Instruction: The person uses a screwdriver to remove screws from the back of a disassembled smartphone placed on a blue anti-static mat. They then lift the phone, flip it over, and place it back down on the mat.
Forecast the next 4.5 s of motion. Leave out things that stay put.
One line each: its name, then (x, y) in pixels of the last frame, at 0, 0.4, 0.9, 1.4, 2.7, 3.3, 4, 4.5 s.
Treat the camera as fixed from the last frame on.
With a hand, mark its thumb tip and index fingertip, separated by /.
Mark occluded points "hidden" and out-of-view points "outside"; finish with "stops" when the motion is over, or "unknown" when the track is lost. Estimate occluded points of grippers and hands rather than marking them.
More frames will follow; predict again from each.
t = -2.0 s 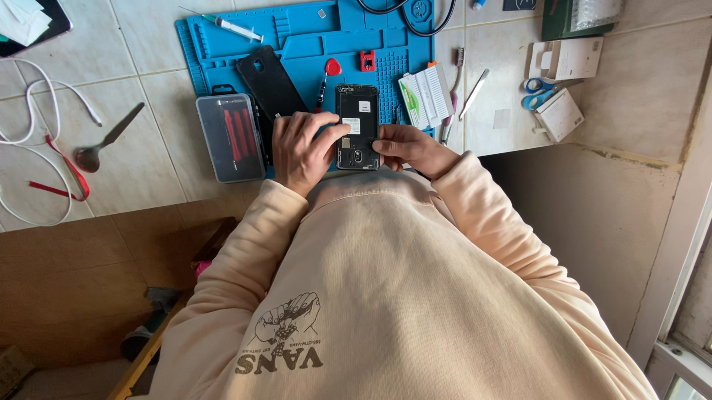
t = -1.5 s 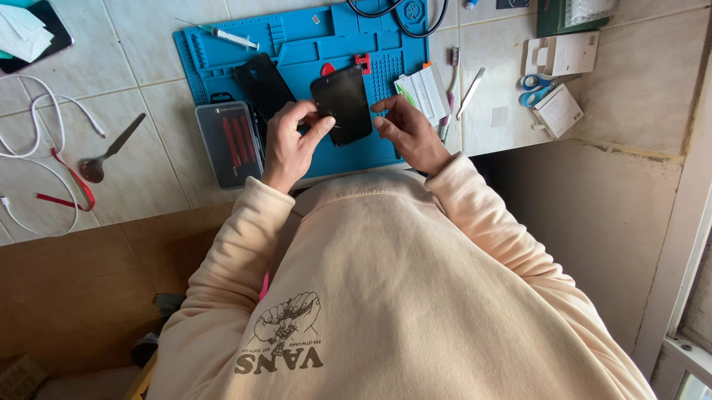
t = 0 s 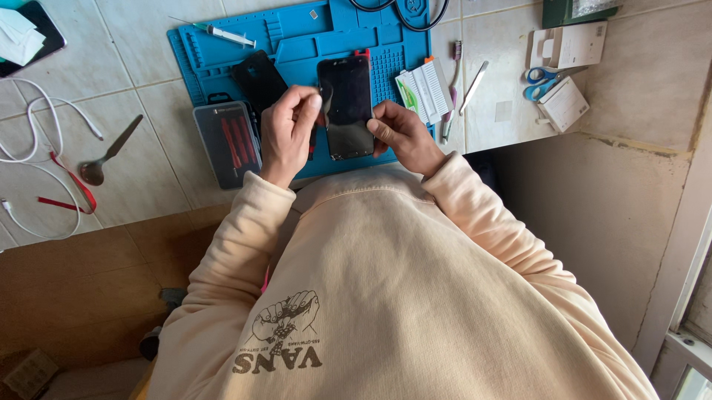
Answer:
black smartphone: (346, 108) (353, 92) (347, 89) (344, 96) (330, 92) (324, 93) (336, 114) (347, 118)
left hand: (314, 97)/(322, 103) (337, 146)/(330, 131) (344, 147)/(325, 150) (339, 137)/(335, 137) (317, 103)/(330, 110) (312, 105)/(319, 106) (330, 122)/(313, 133) (343, 134)/(326, 137)
right hand: (368, 122)/(367, 128) (377, 108)/(374, 113) (371, 108)/(369, 111) (366, 121)/(368, 114) (365, 120)/(357, 105) (363, 123)/(355, 108) (357, 133)/(357, 114) (369, 133)/(370, 116)

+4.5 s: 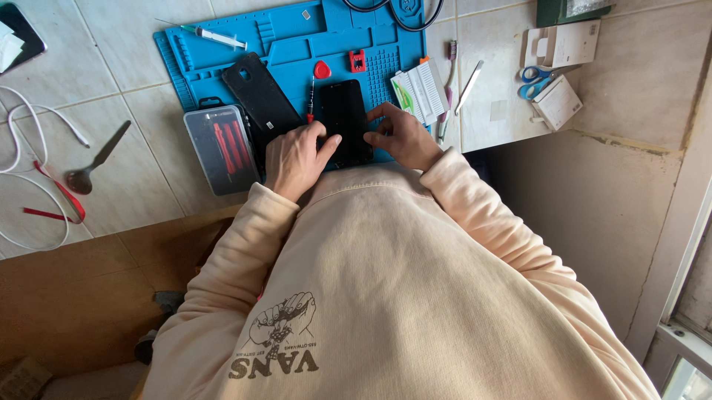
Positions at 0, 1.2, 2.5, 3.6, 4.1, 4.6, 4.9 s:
small red magnetizer block: (357, 61) (357, 61) (356, 59) (368, 54) (376, 54) (385, 63) (378, 59)
left hand: (339, 139)/(322, 142) (331, 144)/(320, 133) (317, 134)/(307, 129) (311, 127)/(306, 115) (311, 104)/(306, 89) (313, 85)/(321, 72) (314, 87)/(306, 84)
right hand: (365, 136)/(365, 119) (368, 126)/(372, 121) (363, 73)/(365, 50) (382, 55)/(363, 61) (384, 67)/(382, 63) (385, 81)/(394, 60) (379, 79)/(386, 53)

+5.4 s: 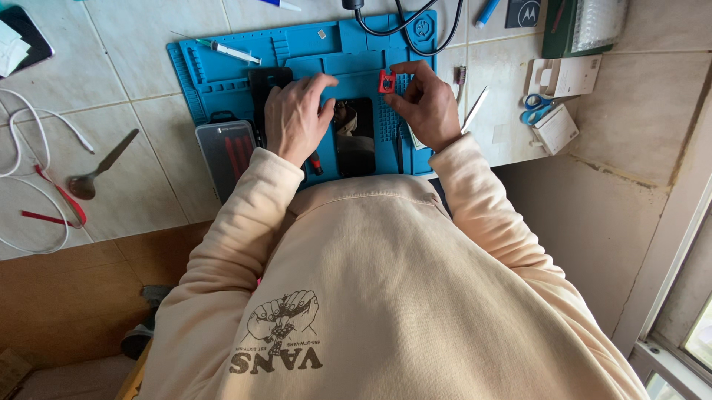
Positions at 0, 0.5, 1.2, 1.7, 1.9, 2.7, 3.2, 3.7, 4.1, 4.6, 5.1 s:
small red magnetizer block: (386, 82) (381, 83) (370, 83) (357, 73) (355, 69) (360, 72) (350, 74) (352, 68) (352, 64) (349, 60) (349, 60)
left hand: (330, 97)/(331, 85) (336, 75)/(335, 68) (325, 104)/(331, 73) (336, 101)/(333, 98) (333, 100)/(330, 97) (334, 105)/(331, 101) (334, 109)/(332, 99) (334, 104)/(331, 100) (330, 106)/(330, 100) (331, 113)/(332, 97) (324, 129)/(328, 105)
right hand: (386, 97)/(395, 73) (381, 98)/(389, 73) (371, 98)/(377, 72) (357, 87)/(369, 67) (351, 81)/(370, 65) (370, 75)/(362, 77) (358, 81)/(348, 78) (349, 78)/(366, 66) (354, 75)/(368, 68) (367, 85)/(377, 78) (360, 135)/(368, 112)

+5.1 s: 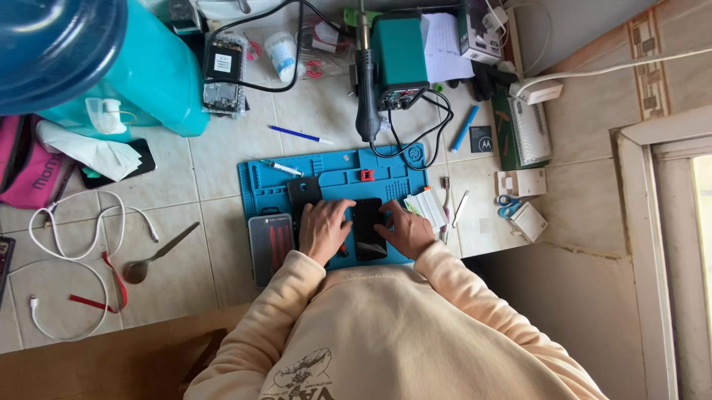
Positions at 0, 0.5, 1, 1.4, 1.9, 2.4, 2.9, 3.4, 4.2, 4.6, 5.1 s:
white and green package: (427, 208) (427, 208) (427, 208) (427, 208) (427, 208) (427, 208) (427, 211) (452, 181) (456, 197) (459, 195) (454, 200)
Samsung phone battery: hidden hidden hidden hidden hidden hidden hidden (435, 210) (434, 210) (433, 204) (425, 197)
left hand: (348, 224)/(353, 205) (352, 248)/(351, 227) (363, 255)/(361, 235) (365, 253)/(356, 251) (359, 245)/(351, 247) (409, 245)/(411, 230) (417, 240)/(419, 224) (419, 212)/(421, 197) (420, 229)/(429, 187) (421, 225)/(426, 181) (414, 218)/(408, 175)
right hand: (377, 228)/(382, 211) (373, 234)/(391, 223) (375, 235)/(386, 220) (381, 237)/(384, 223) (389, 241)/(388, 230) (435, 222)/(448, 206) (437, 218)/(446, 202) (461, 183)/(461, 178) (468, 200)/(466, 196) (471, 198)/(470, 192) (475, 191)/(469, 195)

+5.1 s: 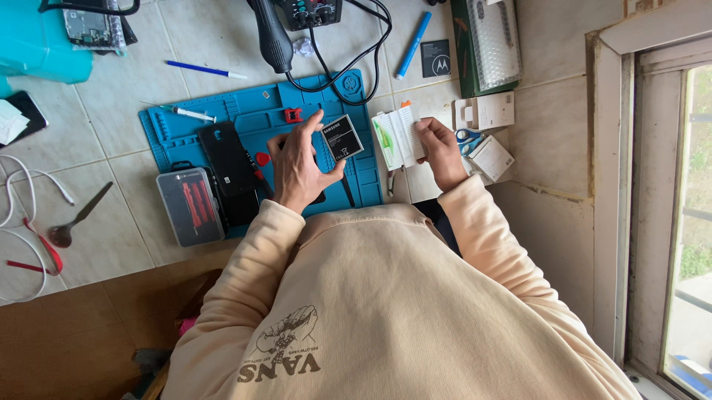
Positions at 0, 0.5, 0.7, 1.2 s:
white and green package: (397, 137) (374, 148) (372, 147) (366, 148)
Samsung phone battery: (342, 138) (349, 154) (346, 155) hidden
left hand: (340, 163)/(320, 112) (357, 172)/(346, 111) (356, 173)/(345, 114) (367, 183)/(346, 118)
right hand: (419, 125)/(413, 130) (387, 132)/(386, 143) (372, 143)/(380, 138) (367, 143)/(376, 133)

